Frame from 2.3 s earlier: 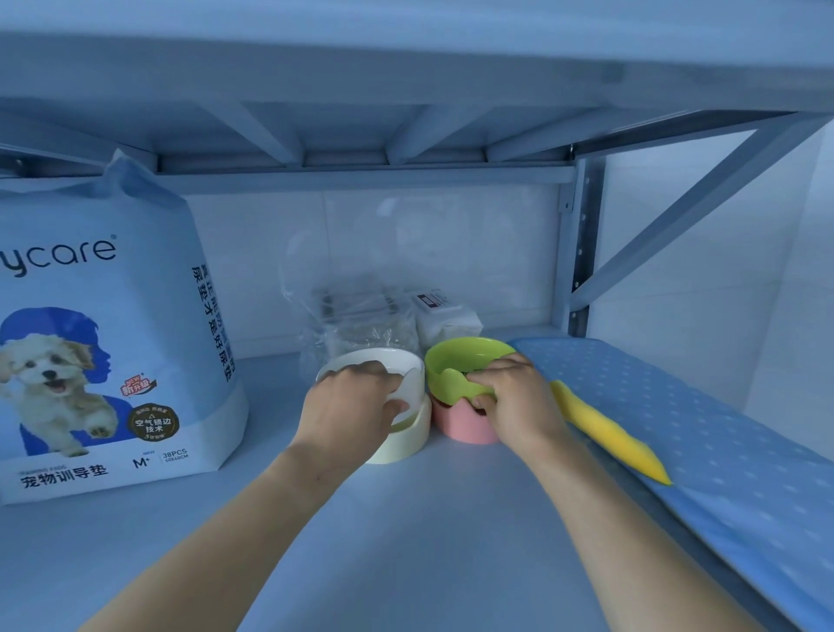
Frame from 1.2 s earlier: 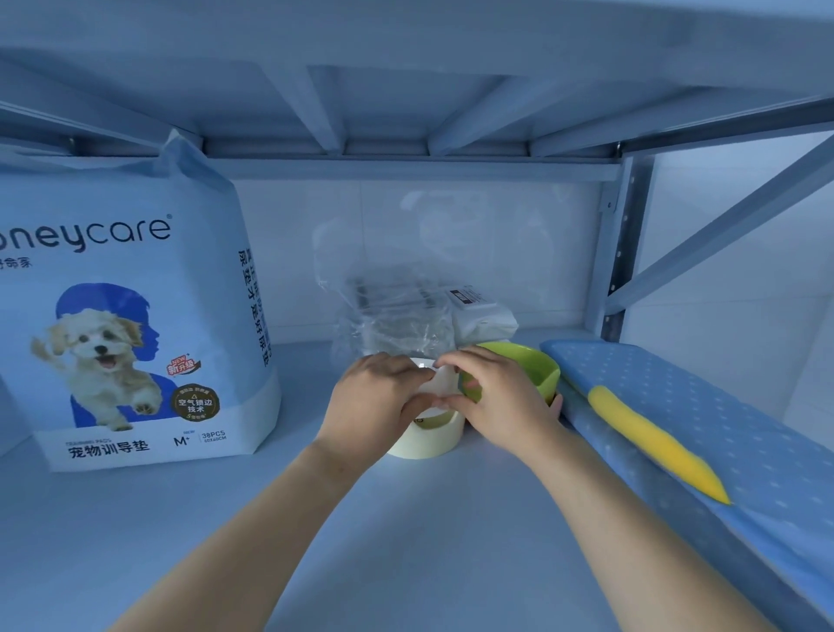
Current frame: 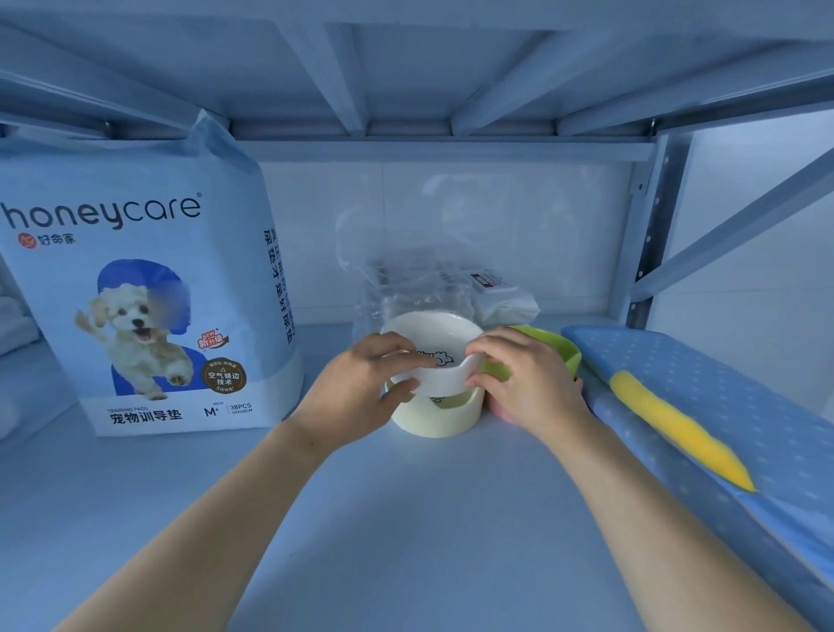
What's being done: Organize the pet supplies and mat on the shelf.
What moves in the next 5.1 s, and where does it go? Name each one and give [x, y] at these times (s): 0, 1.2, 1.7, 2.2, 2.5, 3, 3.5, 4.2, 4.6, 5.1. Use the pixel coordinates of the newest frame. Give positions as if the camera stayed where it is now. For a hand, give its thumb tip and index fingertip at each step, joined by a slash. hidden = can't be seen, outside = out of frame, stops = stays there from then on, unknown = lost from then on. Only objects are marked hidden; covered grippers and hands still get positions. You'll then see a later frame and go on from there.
white pet bowl: [433, 349] [435, 368] [435, 368] [434, 367] [433, 365] [435, 368] [436, 369] [431, 368] [426, 369] [438, 369]
green pet bowl: [545, 349] [545, 349] [545, 349] [545, 349] [545, 349] [529, 354] [528, 356] [536, 359] stops
left hand: [415, 380]/[434, 359] [404, 378]/[416, 372] [431, 410]/[426, 377] [420, 405]/[419, 377] [416, 404]/[416, 372] [427, 402]/[416, 362] [427, 388]/[419, 374] [424, 392]/[408, 356] [387, 399]/[376, 362] [187, 418]/[185, 379]
right hand: [468, 381]/[468, 358] [473, 389]/[467, 366] [464, 398]/[461, 365] [454, 405]/[452, 386] [456, 404]/[445, 376] [494, 363]/[498, 339] [523, 364]/[510, 350] [455, 377]/[445, 351] [408, 390]/[399, 363] [238, 418]/[232, 391]

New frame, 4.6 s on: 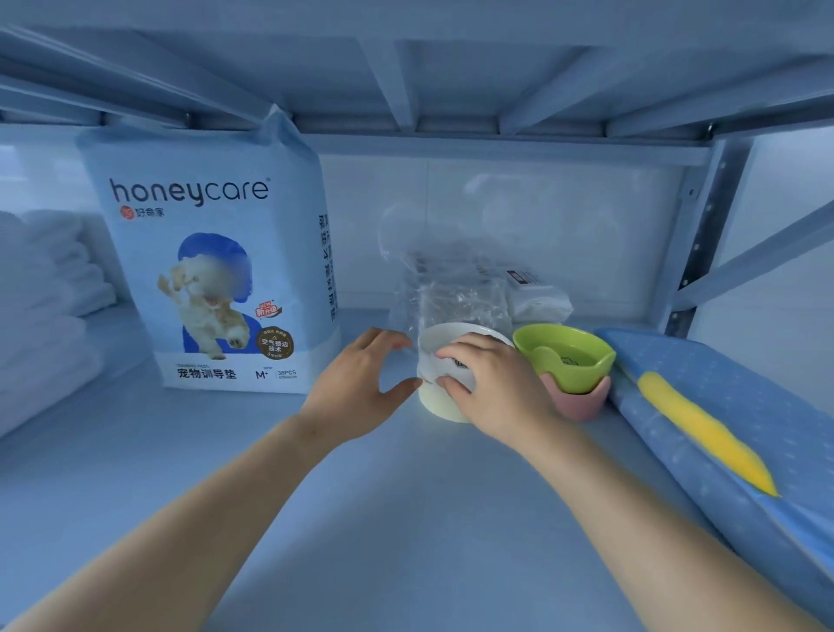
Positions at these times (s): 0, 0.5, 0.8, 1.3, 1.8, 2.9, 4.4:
blue honeycare pet pad pack: [219, 261] [219, 261] [219, 261] [233, 257] [271, 250] [324, 243] [315, 244]
left hand: [418, 375]/[410, 341] [245, 374]/[244, 340] [170, 362]/[164, 315] [188, 377]/[183, 303] [208, 369]/[245, 312] [271, 331]/[306, 319] [281, 338]/[290, 313]
right hand: [439, 368]/[433, 343] [287, 378]/[283, 355] [259, 385]/[242, 350] [291, 386]/[248, 339] [328, 369]/[283, 324] [375, 368]/[354, 335] [312, 359]/[320, 325]

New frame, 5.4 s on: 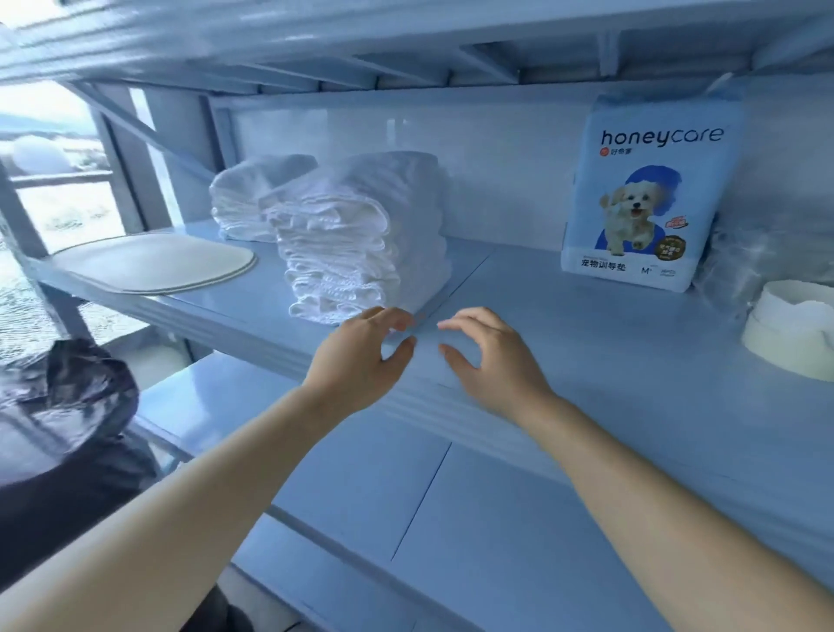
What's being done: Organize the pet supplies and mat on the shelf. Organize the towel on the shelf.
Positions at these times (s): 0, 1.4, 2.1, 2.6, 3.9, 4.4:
cream oval mat: [154, 262] [95, 240] [108, 235] [124, 237] [114, 245] [113, 243]
left hand: [411, 337]/[414, 322] [175, 284]/[180, 278] [181, 259]/[189, 261] [126, 218]/[132, 224] [80, 242]/[83, 250] [80, 242]/[91, 237]
right hand: [442, 346]/[438, 326] [201, 285]/[199, 274] [207, 256]/[209, 246] [176, 242]/[176, 223] [140, 241]/[147, 239] [165, 241]/[150, 245]

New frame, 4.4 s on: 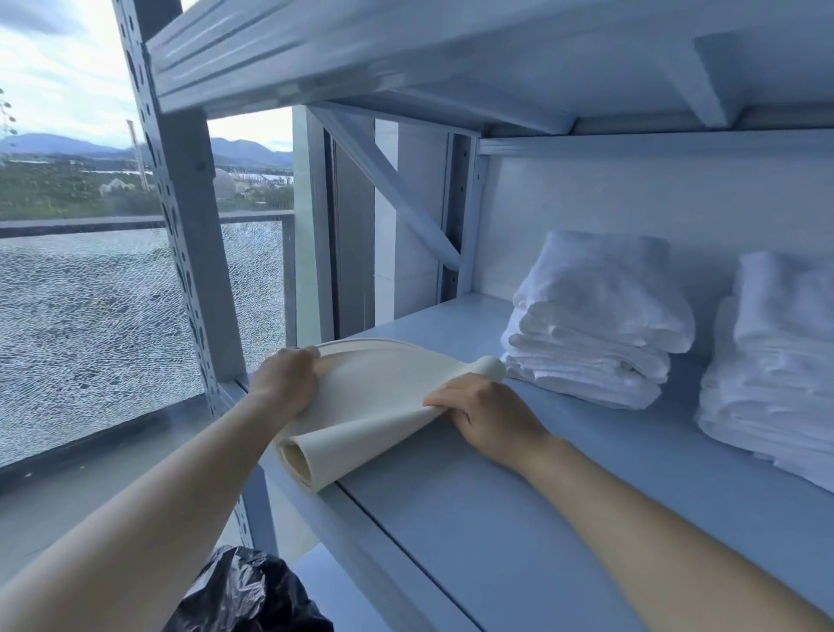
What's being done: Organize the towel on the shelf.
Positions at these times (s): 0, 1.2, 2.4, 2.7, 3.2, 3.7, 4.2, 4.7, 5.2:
cream oval mat: [371, 401] [405, 427] [518, 513] [544, 561] [591, 608] [559, 585] [578, 592] outside hidden
left hand: [301, 366]/[313, 352] [336, 383]/[346, 355] [415, 476]/[397, 437] [441, 613]/[480, 583] outside/[546, 619] outside/[536, 603] outside outside unknown
right hand: [454, 405]/[424, 404] [509, 440]/[482, 410] [666, 550]/[626, 521] outside outside outside outside unknown

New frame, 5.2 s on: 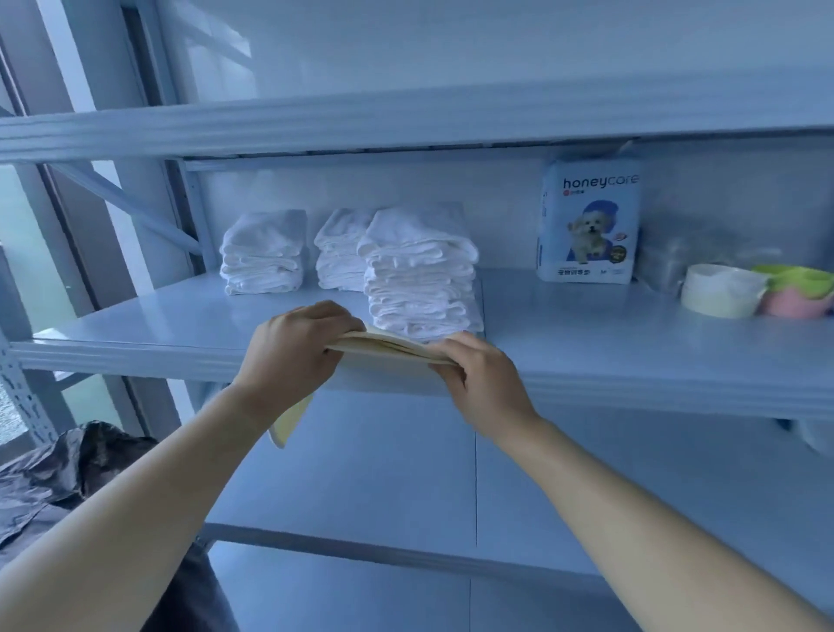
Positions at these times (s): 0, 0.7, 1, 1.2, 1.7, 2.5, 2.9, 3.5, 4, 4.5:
cream oval mat: [384, 358] [683, 305] [706, 226] [661, 272] [629, 306] [627, 316] [615, 322] [607, 323] [606, 318] [619, 327]
left hand: [328, 343]/[361, 331] [663, 227]/[711, 225] [673, 179]/[717, 176] [630, 252]/[662, 256] [623, 338]/[634, 325] [613, 313]/[603, 316] [576, 312]/[575, 300] [551, 306]/[546, 313] [555, 300]/[572, 289] [597, 313]/[591, 315]
right hand: [435, 362]/[422, 352] [796, 280]/[785, 267] outside/[801, 197] [733, 290]/[719, 279] [680, 324]/[673, 309] [646, 319]/[635, 309] [632, 327]/[618, 315] [613, 329]/[601, 314] [612, 326]/[602, 308] [644, 311]/[638, 303]

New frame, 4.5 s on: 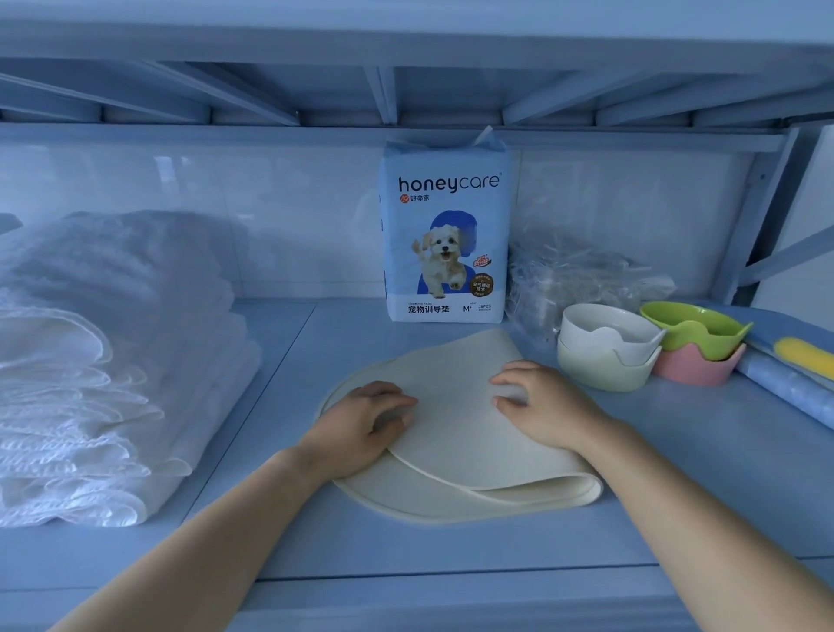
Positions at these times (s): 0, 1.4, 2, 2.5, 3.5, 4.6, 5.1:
cream oval mat: [453, 427] [448, 433] [446, 443] [452, 411] [465, 374] [473, 367] [479, 365]
left hand: [406, 418]/[416, 403] [407, 380]/[406, 375] [400, 362]/[409, 345] [412, 321]/[432, 314] [483, 404]/[487, 386] [443, 408]/[463, 378] [483, 427]/[474, 388]
right hand: [491, 397]/[487, 378] [482, 372]/[474, 362] [483, 373]/[491, 347] [498, 343]/[501, 318] [508, 379]/[504, 373] [561, 427]/[503, 397] [536, 412]/[515, 395]

